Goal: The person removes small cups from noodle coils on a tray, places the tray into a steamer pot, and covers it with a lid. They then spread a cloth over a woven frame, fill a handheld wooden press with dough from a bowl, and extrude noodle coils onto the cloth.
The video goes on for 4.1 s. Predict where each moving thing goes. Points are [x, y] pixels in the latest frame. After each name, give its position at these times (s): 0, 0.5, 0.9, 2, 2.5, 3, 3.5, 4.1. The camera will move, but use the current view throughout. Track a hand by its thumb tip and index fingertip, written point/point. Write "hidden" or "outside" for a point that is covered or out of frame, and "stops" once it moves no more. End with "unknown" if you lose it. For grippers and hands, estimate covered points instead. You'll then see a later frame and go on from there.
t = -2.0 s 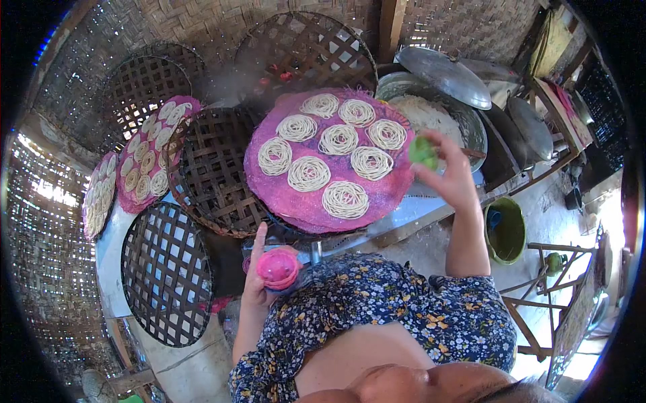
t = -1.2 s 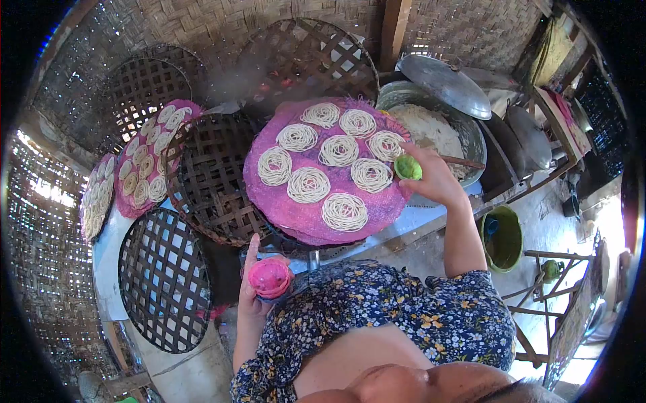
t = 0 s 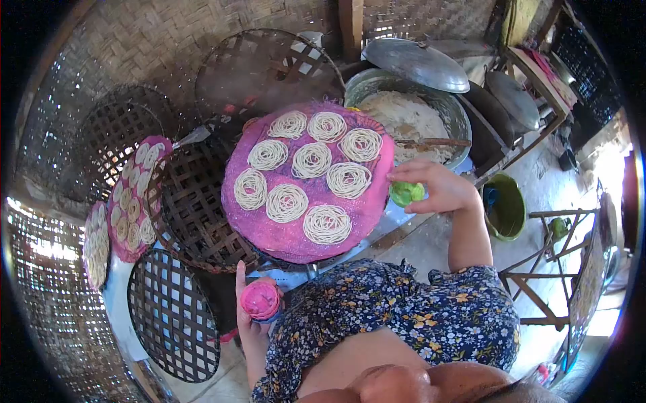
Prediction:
lime green plastic cup: [407, 192] [410, 168] [388, 169] [388, 175] stops
pink plastic cup: [260, 298] [264, 301] [265, 302] [294, 97] [303, 101] [311, 105] stops
dark pink plastic cup: hidden hidden hidden [270, 286] [250, 293] [250, 280] [232, 155] [235, 159]
blue plastic cup: [268, 318] [271, 320] [274, 320] [279, 306] [262, 309] [240, 294] [222, 280] [246, 258]
left hand: [245, 311]/[239, 264] [249, 314]/[242, 265] [252, 315]/[244, 266] [255, 304]/[244, 243] [227, 307]/[224, 257] [236, 281]/[220, 243] [193, 296]/[212, 264] [256, 271]/[221, 244]
right hand: [412, 211]/[392, 178] [418, 188]/[398, 150] [395, 189]/[377, 150] [288, 114]/[291, 91] [298, 117]/[303, 89] [259, 295]/[217, 279] [228, 166]/[219, 150] [235, 185]/[215, 146]

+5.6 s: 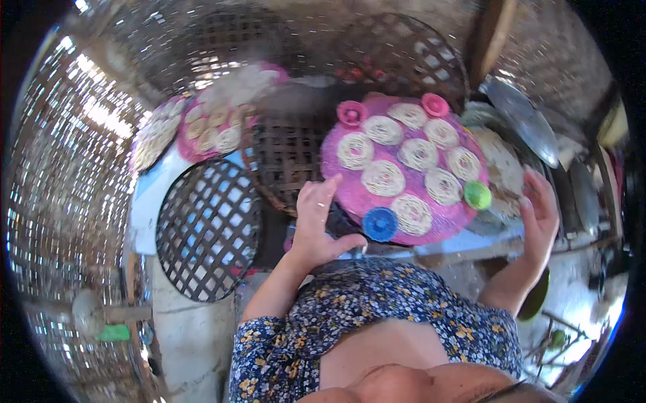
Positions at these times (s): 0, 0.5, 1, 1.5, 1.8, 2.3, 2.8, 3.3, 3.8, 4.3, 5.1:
purple cloth tray of noodle coils: [158, 133] [158, 133] [158, 133] [157, 139] [159, 135] [156, 143] [153, 160] [146, 167] [143, 170] [152, 164] [151, 165]
black round woven frame: [208, 230] [208, 230] [208, 230] [208, 230] [208, 230] [208, 230] [208, 230] [208, 230] [216, 236] [174, 239] [186, 198]
left hand: [362, 236]/[332, 177] [132, 181]/[138, 181] [145, 175]/[153, 175] [158, 153]/[164, 154] [163, 144]/[163, 149] [155, 167]/[159, 169] [145, 186]/[149, 186] [142, 194]/[140, 191] [158, 180]/[157, 175] [166, 152]/[165, 148] [170, 147]/[170, 145]
right hand: [523, 201]/[531, 174] [529, 208]/[534, 184] [537, 219]/[545, 201] [536, 265]/[551, 244] [536, 272]/[549, 251] [521, 276]/[534, 257] [453, 258]/[465, 227] [284, 282]/[285, 255] [253, 265]/[267, 252] [190, 292]/[199, 272] [184, 256]/[191, 237]

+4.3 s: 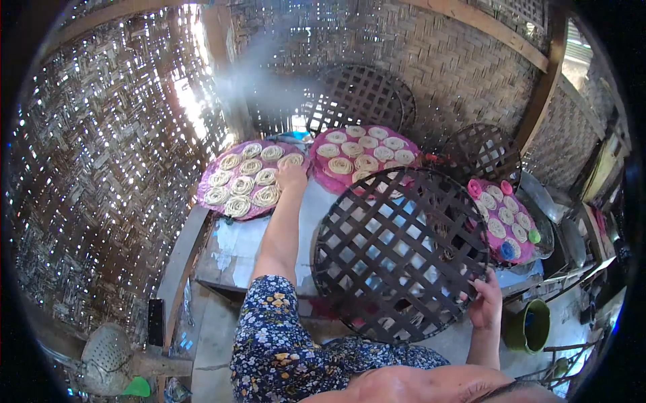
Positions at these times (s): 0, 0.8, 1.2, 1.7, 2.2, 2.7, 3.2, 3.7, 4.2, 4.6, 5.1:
purple cloth tray of noodle coils: [252, 177] [248, 178] [236, 177] [309, 197] [385, 201] [530, 195] [507, 218] stops
black round woven frame: [402, 255] [418, 216] [350, 192] [249, 177] stops
coral pink plastic cup: [417, 289] [417, 289] [417, 289] [417, 289] [417, 289] [417, 289] [417, 289] [417, 289] [417, 289] [446, 289] [487, 288]
left hand: [300, 170]/[294, 165] [305, 166]/[302, 164] [286, 145]/[280, 145] [359, 217]/[354, 213] [409, 317]/[424, 318] [398, 267]/[394, 257] [393, 267]/[390, 257] [391, 266]/[389, 257] [434, 272]/[435, 265] [428, 288]/[425, 276] [491, 302]/[486, 272]
right hand: [479, 282]/[480, 264] [494, 243]/[493, 230] [409, 202]/[412, 194] [362, 220]/[365, 211] [465, 228]/[459, 213] [565, 231]/[563, 222] [537, 250]/[538, 242] [533, 251]/[534, 244] [549, 264]/[550, 257] [552, 273]/[552, 268] [541, 280]/[542, 272]

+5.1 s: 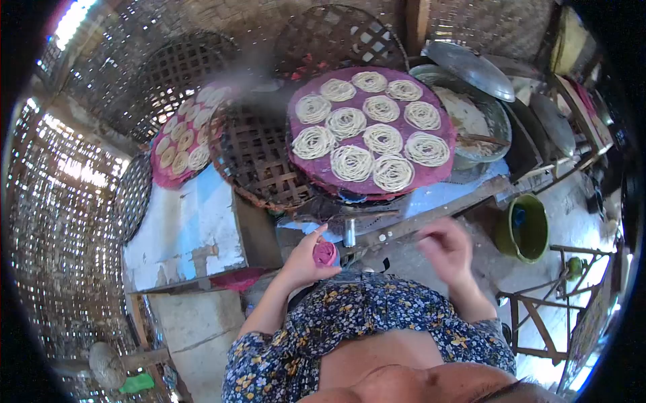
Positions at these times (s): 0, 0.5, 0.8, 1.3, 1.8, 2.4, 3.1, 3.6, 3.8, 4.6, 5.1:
coral pink plastic cup: [324, 253] [362, 230] [472, 157] [452, 126] [446, 127] stops
blue plastic cup: [335, 261] [336, 243] [292, 182] [296, 160] [312, 160] [318, 162] stops
green plastic cup: hidden hidden hidden hidden hidden hidden hidden [292, 236] [307, 163] [389, 67] [388, 68]
left hand: [336, 271]/[324, 227] [342, 260]/[350, 196] [295, 201]/[280, 138] [300, 176]/[284, 121] [316, 175]/[302, 122] [288, 221]/[284, 218] [284, 213]/[281, 218] [296, 242]/[288, 240] [304, 175]/[301, 166] [381, 69]/[386, 59] [256, 196]/[249, 197]
right hand: [421, 244]/[423, 227] [382, 219]/[378, 206] [484, 157]/[483, 145] [465, 123]/[466, 121] [474, 116]/[478, 113] [511, 134]/[508, 127] [504, 141]/[502, 136] [495, 137]/[494, 133] [496, 135]/[496, 130] [511, 153]/[511, 149] [503, 148]/[500, 141]

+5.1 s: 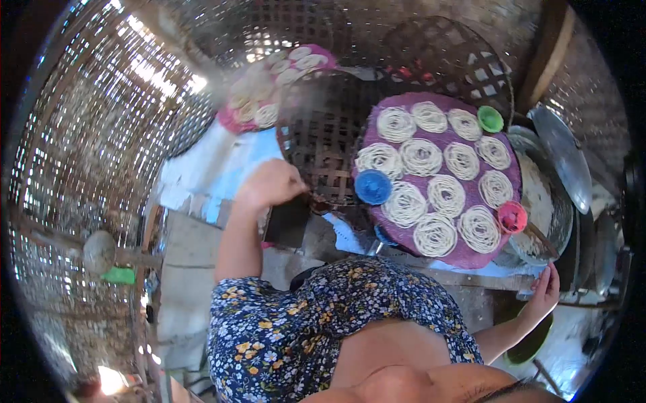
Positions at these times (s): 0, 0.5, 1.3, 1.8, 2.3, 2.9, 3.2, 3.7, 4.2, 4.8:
pink cloth tray of noodle coils: [273, 86] [273, 86] [273, 86] [273, 86] [273, 86] [272, 85] [269, 81] [259, 81] [256, 83] [257, 87]
brown round woven frame: [325, 136] [325, 136] [325, 136] [325, 136] [325, 136] [325, 136] [325, 136] [325, 136] [325, 136] [310, 133]
left hand: [300, 187]/[294, 184] [320, 218]/[320, 216] [392, 120]/[388, 114] [394, 106]/[396, 102] [267, 54]/[262, 51] [228, 117]/[231, 112] [229, 107]/[233, 98] [217, 103]/[219, 97] [218, 109]/[218, 104] [219, 114]/[219, 108]
right hand: [547, 270]/[550, 261] [544, 276]/[547, 267] [541, 281]/[543, 275] [540, 297]/[543, 292] [540, 302]/[543, 296] [531, 306]/[533, 299] [529, 320]/[534, 313] [516, 337]/[521, 330] [508, 337]/[518, 329] [276, 188]/[275, 169]

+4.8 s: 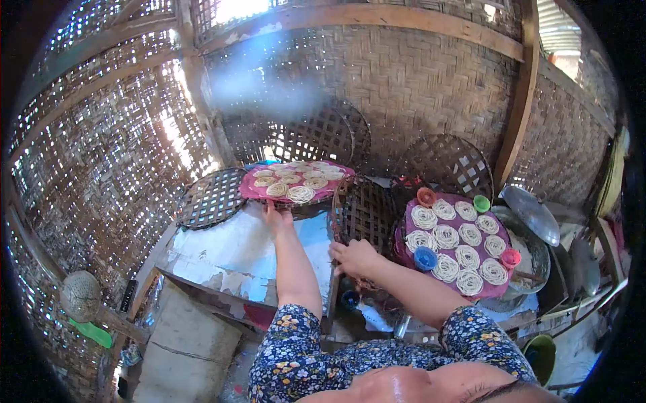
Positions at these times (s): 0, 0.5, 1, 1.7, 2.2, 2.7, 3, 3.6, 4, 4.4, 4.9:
pink cloth tray of noodle coils: [297, 181] [298, 181] [299, 177] [269, 161] [363, 151] [479, 212] [476, 230] [460, 237] [457, 240] [456, 241] [445, 244]
brown round woven frame: [363, 224] [374, 217] [373, 217] [368, 229] [397, 228] stops
left hand: [267, 197]/[264, 191] [269, 197]/[264, 193] [274, 194]/[269, 191] [227, 192]/[228, 184] [271, 174]/[280, 162] [405, 203]/[418, 192] [411, 220]/[419, 209] [407, 231]/[407, 218] [405, 236]/[405, 224] [395, 241]/[399, 236] [398, 277]/[412, 277]
right hand: [338, 268]/[336, 251] [362, 253]/[361, 249] [359, 258]/[359, 251] [347, 284]/[338, 268] [519, 213]/[506, 201] [575, 237]/[550, 224] [568, 250]/[548, 242] [549, 252]/[524, 250] [544, 253]/[522, 252] [536, 266]/[519, 267] [499, 279]/[490, 274]

